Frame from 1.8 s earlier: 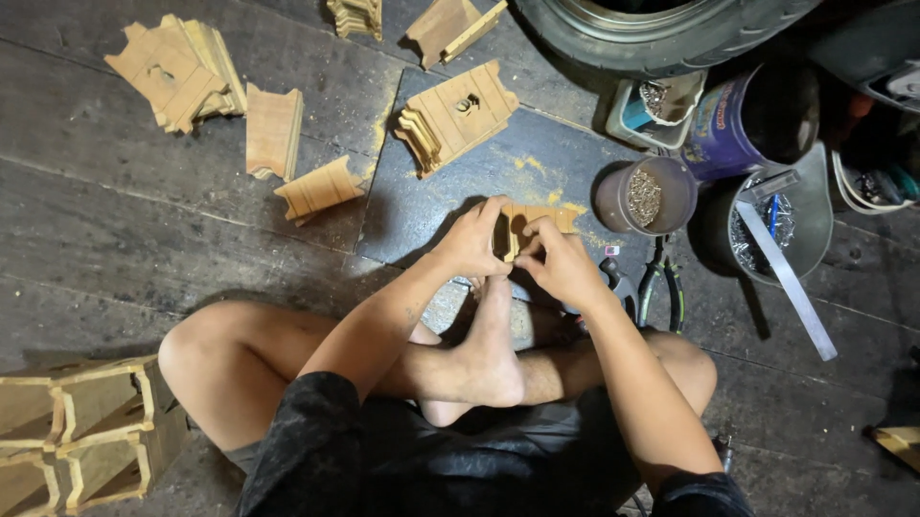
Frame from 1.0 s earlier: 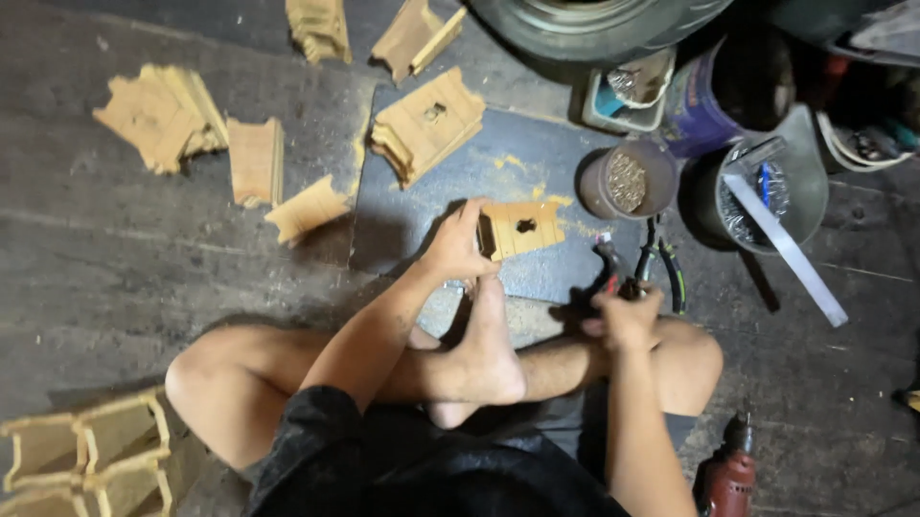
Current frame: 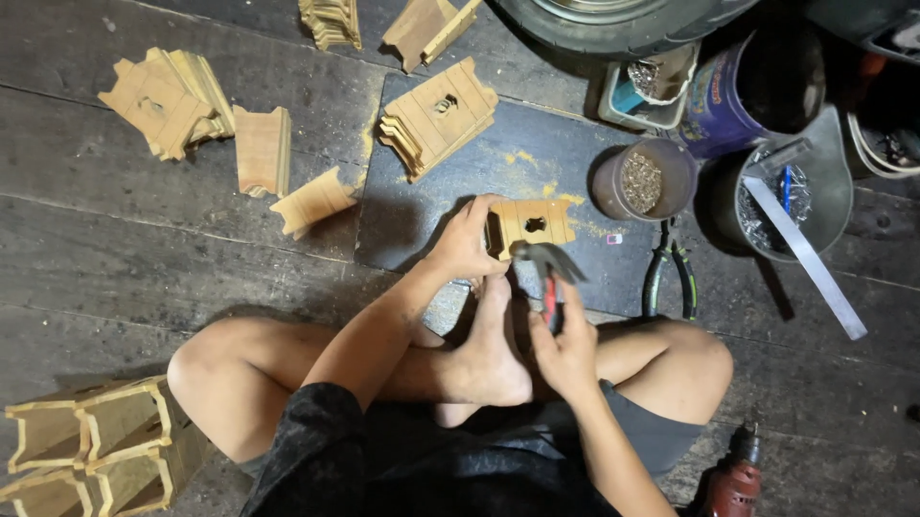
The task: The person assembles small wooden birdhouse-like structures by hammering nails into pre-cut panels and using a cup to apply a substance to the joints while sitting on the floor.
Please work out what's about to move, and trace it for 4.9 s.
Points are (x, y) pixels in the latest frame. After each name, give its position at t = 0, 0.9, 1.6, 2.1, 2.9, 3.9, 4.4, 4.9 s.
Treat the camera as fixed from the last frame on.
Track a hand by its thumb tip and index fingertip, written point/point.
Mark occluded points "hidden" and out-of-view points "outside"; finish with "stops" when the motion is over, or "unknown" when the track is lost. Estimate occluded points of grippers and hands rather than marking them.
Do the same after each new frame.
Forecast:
wooden birdhouse box with cut-out hole: (530, 227) (530, 226) (532, 222) (534, 220) (527, 221) (520, 187) (521, 207) (514, 212)
claw hammer with red and black handle: (551, 292) (560, 295) (551, 292) (558, 298) (581, 310) (554, 330) stops
left hand: (505, 263)/(503, 197) (506, 261)/(498, 198) (503, 262)/(497, 200) (503, 263)/(498, 199) (514, 229)/(478, 185) (539, 229)/(554, 214) (521, 244)/(535, 216) (529, 243)/(528, 219)
right hand: (530, 316)/(552, 270) (545, 312)/(570, 277) (537, 313)/(551, 284) (540, 320)/(554, 310) (570, 318)/(584, 293) (533, 236)/(543, 213) (543, 244)/(569, 220) (541, 243)/(562, 248)

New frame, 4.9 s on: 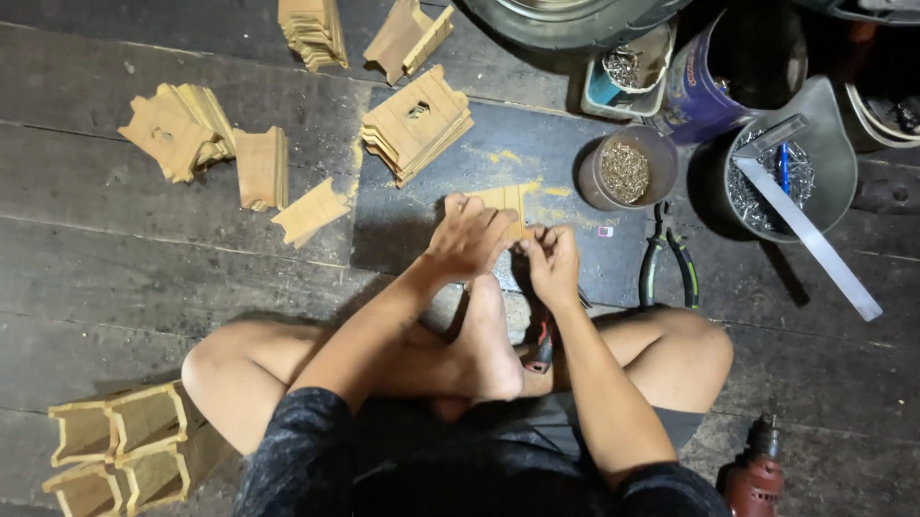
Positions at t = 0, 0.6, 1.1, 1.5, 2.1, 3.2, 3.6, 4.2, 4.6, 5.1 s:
wooden birdhouse box with cut-out hole: (499, 210) (494, 217) (520, 231) stops
claw hammer with red and black handle: (543, 336) (543, 336) (543, 336) (543, 336) (543, 336) (543, 336) (568, 313) (529, 249) (529, 252) (534, 254)
left hand: (513, 239)/(511, 216) (505, 258)/(493, 214) (481, 242)/(485, 216) (477, 228)/(482, 212) (485, 226)/(482, 225) (481, 223)/(479, 230) (481, 225)/(482, 221) (482, 224)/(480, 230) (480, 223)/(480, 227) (478, 222)/(480, 217)
right hand: (530, 239)/(550, 243) (527, 263)/(535, 253) (614, 179)/(616, 171) (625, 174)/(628, 171) (594, 193)/(591, 189) (514, 226)/(526, 218) (568, 329)/(592, 294) (537, 256)/(528, 236) (525, 265)/(536, 235) (531, 271)/(540, 241)

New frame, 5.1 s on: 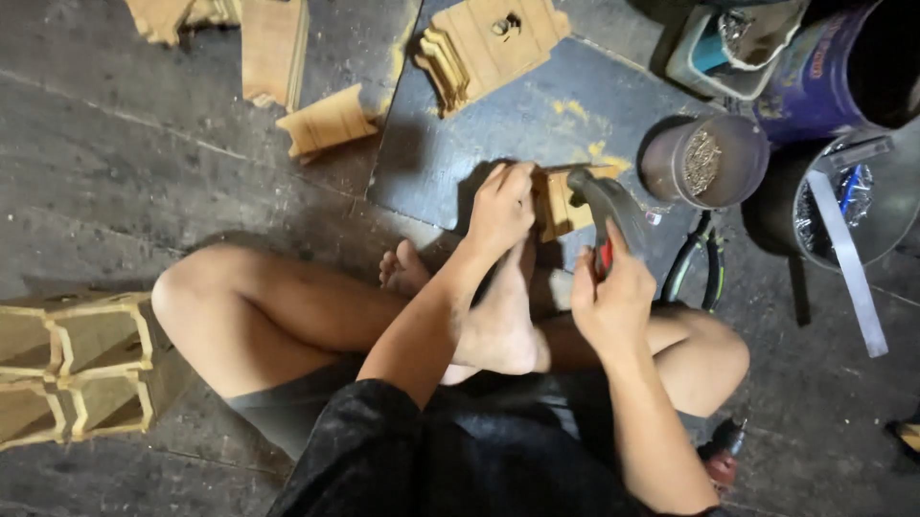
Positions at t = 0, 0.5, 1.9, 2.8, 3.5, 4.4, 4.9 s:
wooden birdhouse box with cut-out hole: (571, 201) (572, 197) (560, 159) (558, 172) (558, 170) (560, 176) (564, 175)
claw hammer with red and black handle: (607, 240) (593, 239) (572, 305) stops
pliers with green and black handles: (700, 257) (700, 257) (696, 248) (689, 252) (710, 249) (634, 306) (572, 217)
left hand: (526, 181)/(532, 176) (525, 178)/(528, 179) (527, 198)/(530, 162) (517, 179)/(519, 166) (516, 175)/(519, 152) (515, 176)/(528, 155) (522, 175)/(514, 164)
right hand: (584, 253)/(602, 222) (568, 251)/(588, 219) (670, 268)/(711, 255) (665, 267)/(709, 248) (678, 276)/(744, 225) (626, 331)/(634, 293) (579, 277)/(585, 252)

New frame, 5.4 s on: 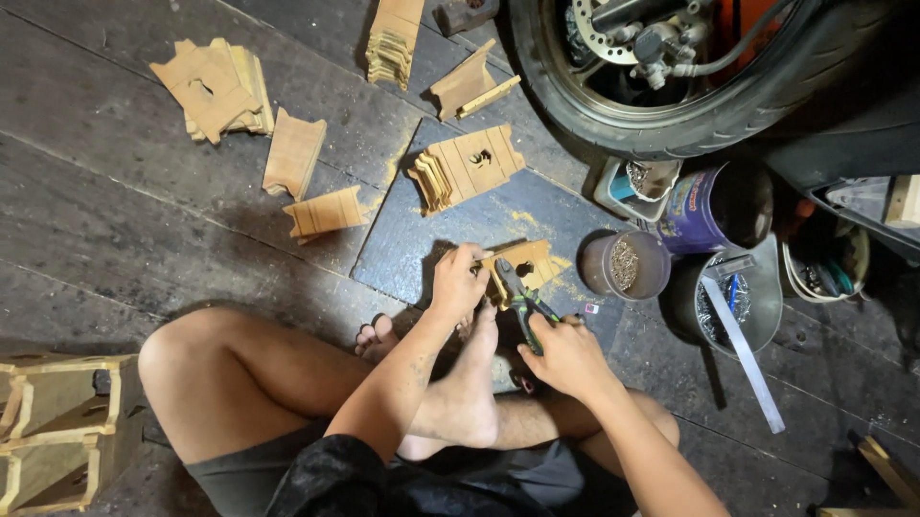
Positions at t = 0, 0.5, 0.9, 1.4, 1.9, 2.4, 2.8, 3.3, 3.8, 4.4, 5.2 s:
pliers with green and black handles: (523, 303) (529, 298) (522, 306) (519, 306) (521, 320) (648, 367) (653, 372) (638, 366) stops
left hand: (487, 267)/(480, 255) (486, 270)/(485, 258) (486, 270)/(485, 256) (487, 269)/(486, 256) (492, 267)/(492, 252) (488, 267)/(497, 254) (484, 266)/(493, 255) (488, 265)/(504, 257) (493, 261)/(502, 254) (496, 261)/(495, 260) (501, 260)/(496, 266)
right hand: (523, 354)/(540, 342) (520, 334)/(531, 326) (517, 363)/(540, 346) (510, 362)/(527, 344) (521, 347)/(522, 335) (636, 391)/(649, 390) (666, 399)/(660, 391) (627, 268)/(628, 260) (626, 270)/(618, 271) (621, 271)/(625, 263) (580, 274)/(585, 254)

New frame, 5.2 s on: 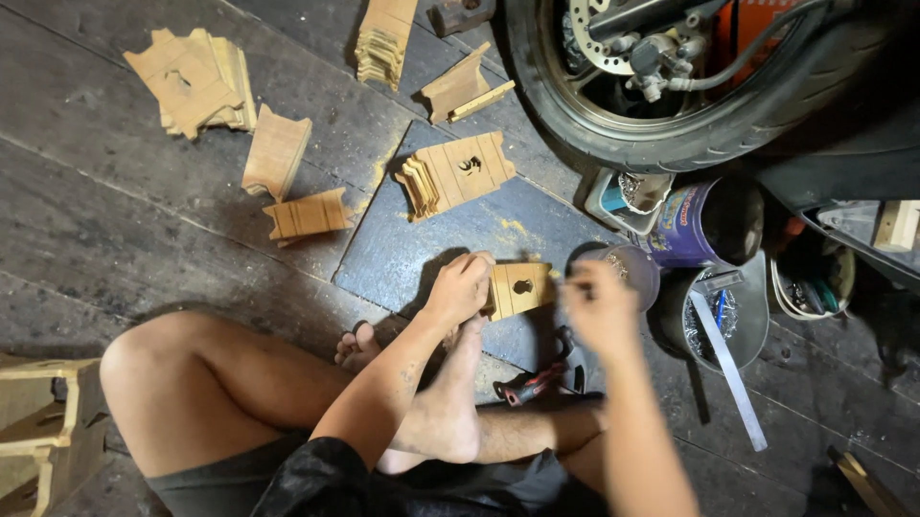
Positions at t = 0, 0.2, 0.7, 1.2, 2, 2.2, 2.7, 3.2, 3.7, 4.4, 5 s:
wooden birdhouse box with cut-out hole: (519, 289) (500, 292) (498, 292) (521, 288) stops
claw hammer with red and black handle: (540, 378) (540, 378) (540, 378) (541, 377) (570, 353) (561, 324) (536, 312) (528, 312) stops
right hand: (569, 287)/(574, 267) (510, 273)/(522, 257) (502, 274)/(513, 257) (509, 383)/(548, 366) (546, 365)/(566, 333) (559, 342)/(599, 304) (536, 333)/(543, 306) (526, 326)/(532, 298) (521, 329)/(525, 298) stops

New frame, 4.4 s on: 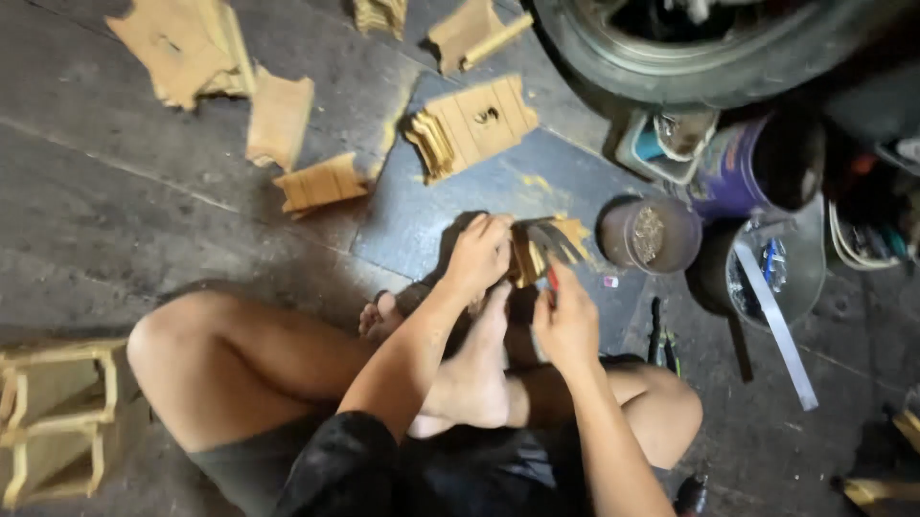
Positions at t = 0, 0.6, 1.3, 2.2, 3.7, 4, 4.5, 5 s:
claw hammer with red and black handle: (553, 273) (555, 274) (553, 274) (603, 347) stops
left hand: (503, 233)/(508, 233) (504, 235)/(501, 234) (507, 234)/(507, 227) (500, 246)/(512, 231) (529, 292)/(537, 229) (529, 292)/(531, 235) stops
right hand: (544, 292)/(549, 257) (543, 290)/(550, 258) (543, 291)/(546, 247) (586, 360)/(600, 324) (660, 240)/(658, 226) (624, 241)/(630, 224) (554, 234)/(565, 230) (540, 235)/(556, 218)

